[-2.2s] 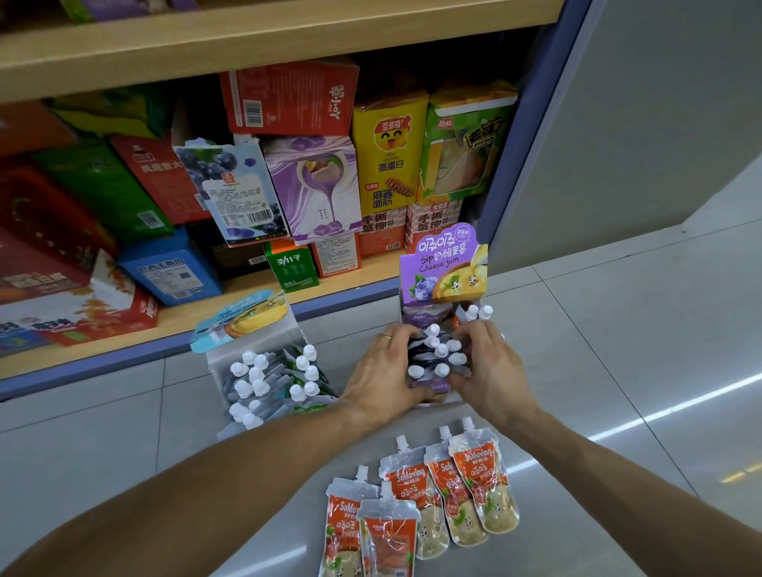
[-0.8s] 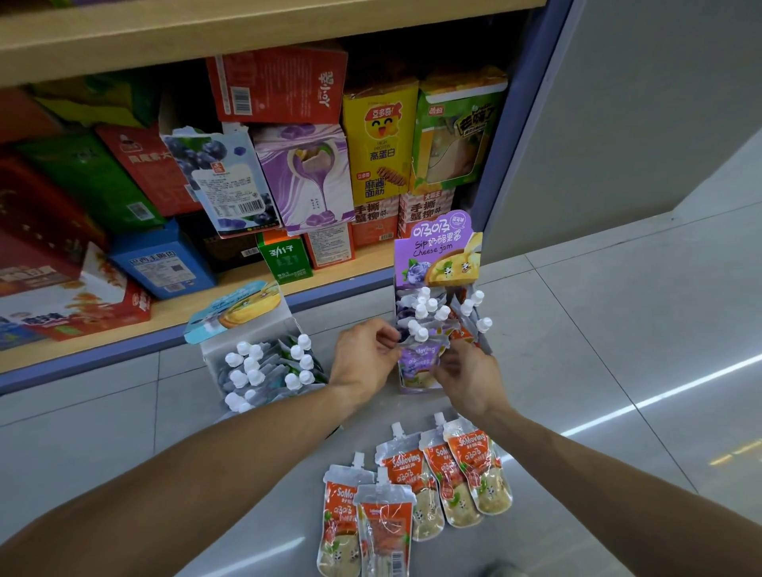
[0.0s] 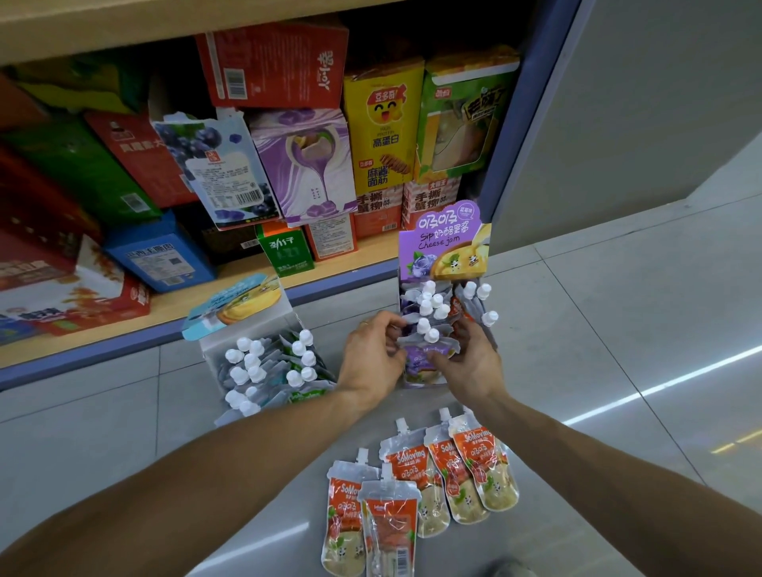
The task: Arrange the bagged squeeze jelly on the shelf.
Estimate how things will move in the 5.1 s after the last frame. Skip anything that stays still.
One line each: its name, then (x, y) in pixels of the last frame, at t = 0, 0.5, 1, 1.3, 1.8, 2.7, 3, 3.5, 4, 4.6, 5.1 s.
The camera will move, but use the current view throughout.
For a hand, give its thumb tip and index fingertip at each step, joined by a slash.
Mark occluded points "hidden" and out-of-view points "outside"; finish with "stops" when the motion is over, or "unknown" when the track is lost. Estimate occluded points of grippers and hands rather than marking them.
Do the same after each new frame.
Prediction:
pair of orange jelly pouches: (473, 466) (473, 466) (465, 460) (471, 458) (460, 469) (477, 457) (496, 351) (470, 351) (467, 324) stops
orange jelly pouch: (417, 478) (417, 478) (417, 478) (417, 478) (417, 478) (417, 478) (417, 478) (417, 478) (424, 501) (495, 363) (467, 357)
orange jelly pouch: (389, 525) (389, 525) (389, 525) (393, 529) (384, 497) (385, 504) (384, 509) (384, 509) (388, 505) (407, 493) (427, 423)
orange jelly pouch: (344, 515) (344, 515) (341, 561) (337, 558) (349, 540) (341, 544) (342, 524) (342, 524) (341, 545) (356, 535) (384, 469)
left hand: (406, 351)/(406, 325) (403, 359)/(385, 319) (391, 510)/(380, 443) (388, 507)/(379, 457) (378, 473)/(373, 441) (400, 467)/(388, 416) (425, 421)/(450, 377) (403, 419)/(436, 372) (388, 476)/(380, 436) (402, 468)/(398, 440) (423, 405)/(427, 355)
right hand: (430, 351)/(450, 322) (437, 358)/(455, 329) (474, 454)/(501, 429) (482, 447)/(496, 439) (445, 456)/(463, 415) (473, 433)/(486, 412) (500, 337)/(516, 326) (478, 343)/(491, 333) (414, 461)/(411, 408) (511, 353)/(516, 345) (487, 353)/(486, 346)

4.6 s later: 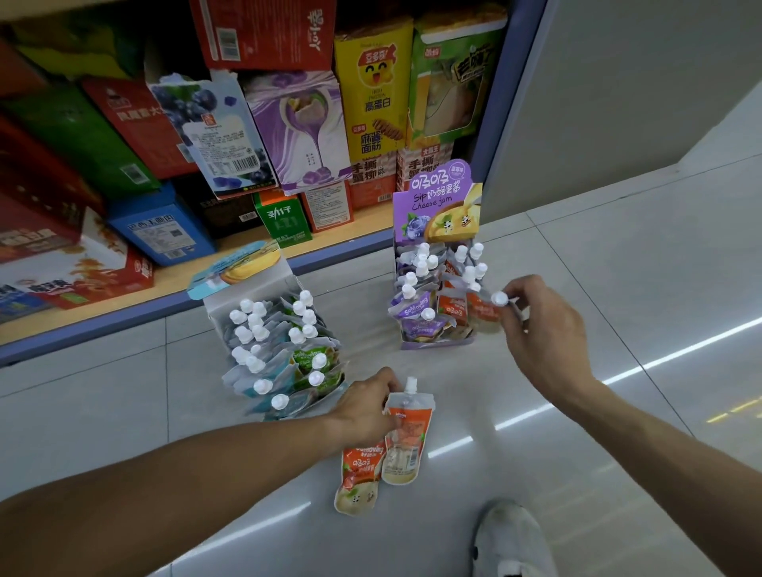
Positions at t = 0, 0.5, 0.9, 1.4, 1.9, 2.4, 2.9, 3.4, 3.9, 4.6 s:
orange jelly pouch: (486, 309) (460, 308) (463, 302) (463, 302) (463, 302) hidden hidden hidden hidden hidden
orange jelly pouch: (406, 437) (423, 371) (441, 364) (471, 314) (459, 322) hidden hidden hidden hidden hidden
orange jelly pouch: (360, 472) (383, 409) (402, 393) (417, 336) (418, 333) (469, 322) (473, 308) (479, 314) (464, 322) (453, 317)
left hand: (401, 418)/(397, 393) (420, 357)/(423, 311) (434, 355)/(432, 304) (422, 309)/(422, 283) (429, 311)/(420, 304) (466, 334)/(453, 311) (411, 359)/(439, 318) (425, 374)/(450, 325) (414, 378)/(441, 328) (409, 305)/(394, 305)
right hand: (502, 303)/(507, 296) (480, 308)/(480, 301) (452, 352)/(463, 315) (482, 306)/(503, 308) (472, 325)/(507, 308) (466, 336)/(479, 310) (475, 311)/(495, 302) (483, 318)/(503, 313) (464, 331)/(482, 325) (463, 296)/(493, 271)

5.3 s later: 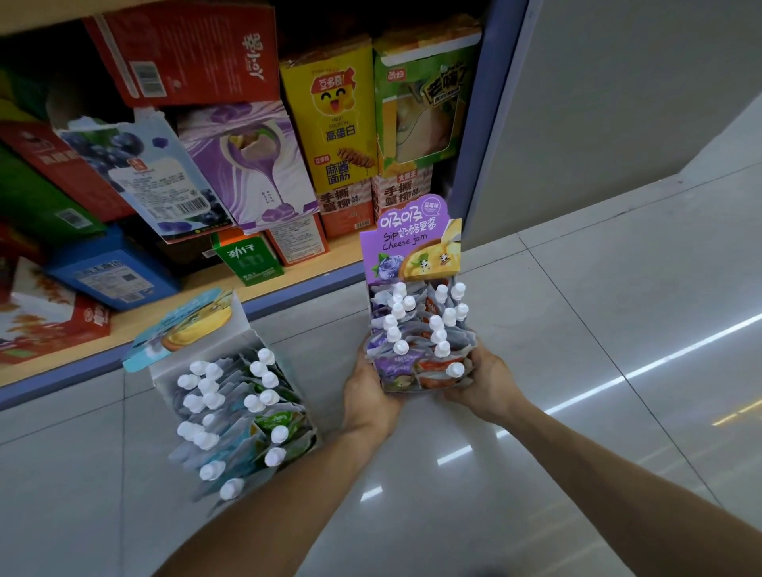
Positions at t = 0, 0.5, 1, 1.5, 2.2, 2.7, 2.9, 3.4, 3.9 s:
purple cheese jam display box: (417, 303) (434, 283) hidden outside outside outside stops
light blue jelly display box: (223, 402) (223, 402) (223, 402) (223, 402) (223, 402) (223, 402) (223, 402) (226, 403) (244, 392)
bunch of purple jelly pouches: (395, 359) (392, 389) hidden outside outside outside stops
pair of orange jelly pouches: (438, 333) (469, 310) outside outside hidden hidden hidden hidden hidden
orange jelly pouch: (442, 372) (481, 385) hidden outside outside outside stops
left hand: (422, 380)/(385, 342) (407, 426)/(392, 373) (390, 96)/outside outside outside (168, 114)/outside (119, 356)/(50, 251) (237, 535)/(170, 417) (261, 485)/(235, 440)
right hand: (439, 395)/(447, 335) (479, 420)/(492, 355) (571, 94)/outside outside outside (170, 118)/(154, 38) (185, 361)/(199, 258) (266, 489)/(267, 369) (274, 477)/(279, 374)

